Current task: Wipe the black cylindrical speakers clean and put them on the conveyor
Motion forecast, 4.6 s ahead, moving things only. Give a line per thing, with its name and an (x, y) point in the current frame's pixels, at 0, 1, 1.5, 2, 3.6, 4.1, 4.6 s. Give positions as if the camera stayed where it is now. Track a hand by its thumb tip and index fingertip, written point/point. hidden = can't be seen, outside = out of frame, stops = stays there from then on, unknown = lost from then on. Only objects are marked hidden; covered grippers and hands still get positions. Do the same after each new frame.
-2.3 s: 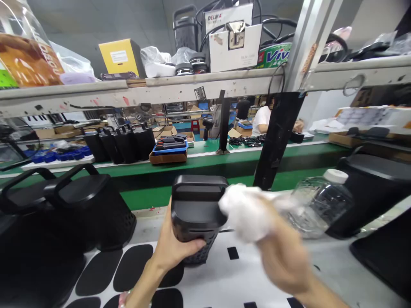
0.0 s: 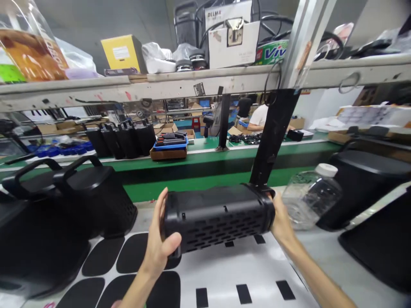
black cylindrical speaker: (217, 219) (200, 219) (210, 218) (213, 170) (200, 176) (208, 183) (204, 187)
left hand: (179, 222)/(167, 186) (192, 259)/(155, 214) unknown
right hand: (259, 189)/(255, 188) (243, 208)/(247, 197) (245, 193)/(239, 177) (241, 161)/(250, 145) (255, 148)/(245, 148) (246, 159)/(248, 166) (262, 156)/(256, 165)

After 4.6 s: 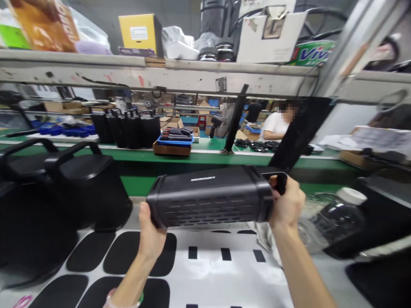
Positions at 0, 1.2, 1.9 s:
black cylindrical speaker: (212, 198) (222, 200) (221, 205)
left hand: (141, 197)/(161, 189) (159, 202)/(167, 191) (197, 271)/(153, 203)

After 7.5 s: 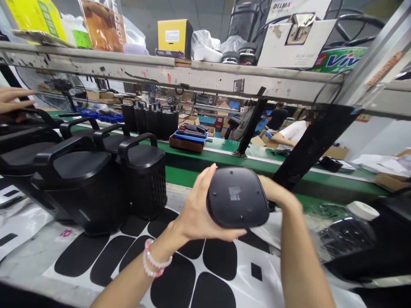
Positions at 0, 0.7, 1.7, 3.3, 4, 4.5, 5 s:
black cylindrical speaker: (238, 198) (193, 175) (210, 211) (206, 207) (209, 209) (217, 205) (229, 210)
black adhesive pad with square cutout: (215, 294) (215, 294) (223, 304) hidden (294, 268) (314, 283) (311, 228)
left hand: (243, 232)/(214, 163) (200, 183)/(171, 153) (192, 240)/(211, 242) (181, 218)/(221, 218) (188, 224)/(229, 227) (212, 224)/(238, 199) (219, 223)/(219, 174)
right hand: (250, 176)/(248, 175) outside/(222, 280) (220, 299)/(218, 283) unknown

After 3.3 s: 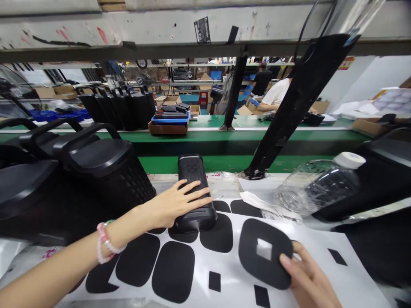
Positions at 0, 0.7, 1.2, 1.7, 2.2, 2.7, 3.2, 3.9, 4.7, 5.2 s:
black cylindrical speaker: (194, 192) (197, 193) (203, 188) (211, 194) (201, 189) (199, 184) (197, 184) (199, 184) (201, 187) (216, 219)
black adhesive pad with square cutout: hidden (284, 244) (306, 261) hidden (160, 182) (160, 180) (162, 178) (159, 176) (163, 180) hidden
left hand: (170, 209)/(210, 200) (177, 214)/(219, 207) (201, 208)/(224, 177) (205, 208)/(193, 157) (198, 206)/(180, 152) (197, 203)/(177, 149) (198, 203)/(177, 149) (197, 201)/(177, 149) (200, 203)/(181, 154) (207, 237)/(235, 252)

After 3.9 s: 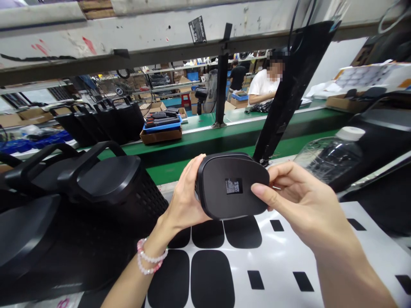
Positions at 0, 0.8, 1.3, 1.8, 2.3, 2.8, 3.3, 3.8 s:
black cylindrical speaker: (228, 186) (230, 188) (256, 217) (255, 112) (270, 121) (249, 129) (240, 135) (250, 134)
left hand: (225, 204)/(200, 154) (228, 205)/(204, 158) (248, 239)/(292, 248) (159, 218)/(201, 173) (162, 146)/(201, 134) (167, 148)/(189, 139) (170, 151)/(187, 143) (169, 152)/(177, 149)
right hand: (252, 184)/(265, 184) (236, 185)/(252, 141) (262, 169)/(245, 193) (285, 142)/(246, 112) (326, 107)/(290, 94) (317, 106)/(283, 102) (318, 111)/(286, 104) (361, 92)/(324, 82)

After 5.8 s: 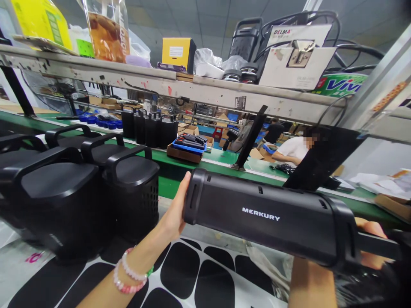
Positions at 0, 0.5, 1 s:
black cylindrical speaker: (270, 218) (264, 215) (241, 203)
left hand: (190, 173)/(205, 178) (187, 173)/(198, 167) (175, 167)/(188, 163)

